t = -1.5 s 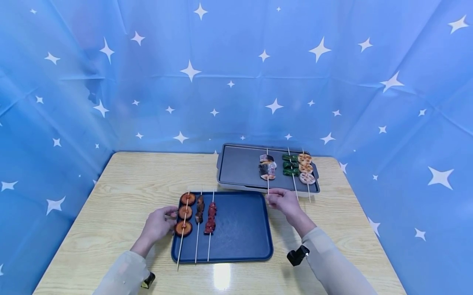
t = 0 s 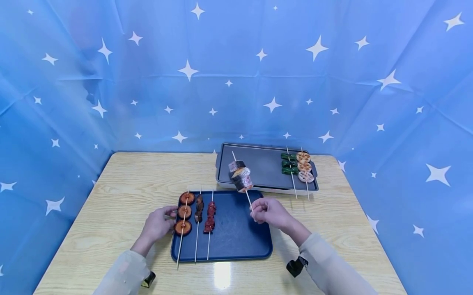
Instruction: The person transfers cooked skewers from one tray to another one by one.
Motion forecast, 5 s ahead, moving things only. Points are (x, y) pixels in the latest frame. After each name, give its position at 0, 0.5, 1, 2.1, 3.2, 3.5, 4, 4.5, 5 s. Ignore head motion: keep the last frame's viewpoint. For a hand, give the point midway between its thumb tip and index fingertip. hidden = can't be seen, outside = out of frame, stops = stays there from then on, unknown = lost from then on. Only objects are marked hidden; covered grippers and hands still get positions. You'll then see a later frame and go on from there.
silver fish chunk skewer: (240, 176) (230, 194) (230, 212) (230, 214) (225, 216) stops
right hand: (258, 215) (255, 234) (259, 248) (245, 254) (233, 255) (237, 250) (258, 228) (282, 211) (301, 194)

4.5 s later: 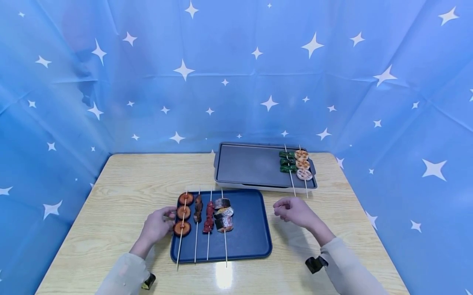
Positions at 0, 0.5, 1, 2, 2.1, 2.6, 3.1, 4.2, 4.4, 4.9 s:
green pepper skewer: (288, 162) (288, 162) (288, 162) (288, 163) (287, 163) (285, 164) (283, 164) (256, 173) (253, 175) (241, 194)
right hand: (280, 210) (299, 192) (304, 190) (299, 192) (298, 192) (298, 194) (297, 195) (276, 212) (272, 217) (268, 237)

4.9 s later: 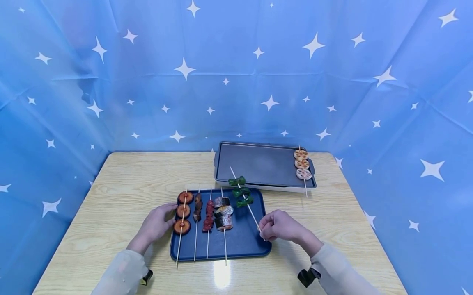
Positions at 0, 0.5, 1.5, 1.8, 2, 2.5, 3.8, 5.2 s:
green pepper skewer: (241, 193) (240, 211) stops
right hand: (268, 235) (273, 251) (259, 255) (254, 255) (253, 255) (257, 250) (309, 214) (311, 194)

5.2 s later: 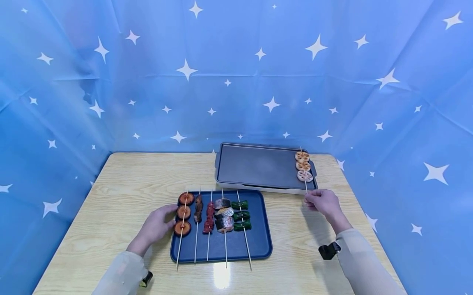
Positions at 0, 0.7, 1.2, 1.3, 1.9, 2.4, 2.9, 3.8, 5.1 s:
lotus root slice skewer: (303, 166) (301, 167) (295, 162) (294, 160) (276, 167) (261, 185) (259, 205) (263, 215) (259, 218)
right hand: (312, 196) (309, 197) (303, 194) (301, 194) (286, 208) (282, 229) (290, 247) (291, 257) (272, 257)

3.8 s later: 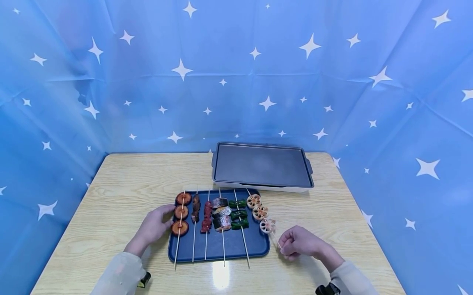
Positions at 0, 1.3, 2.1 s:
right hand: (288, 254) (270, 254) (271, 247)

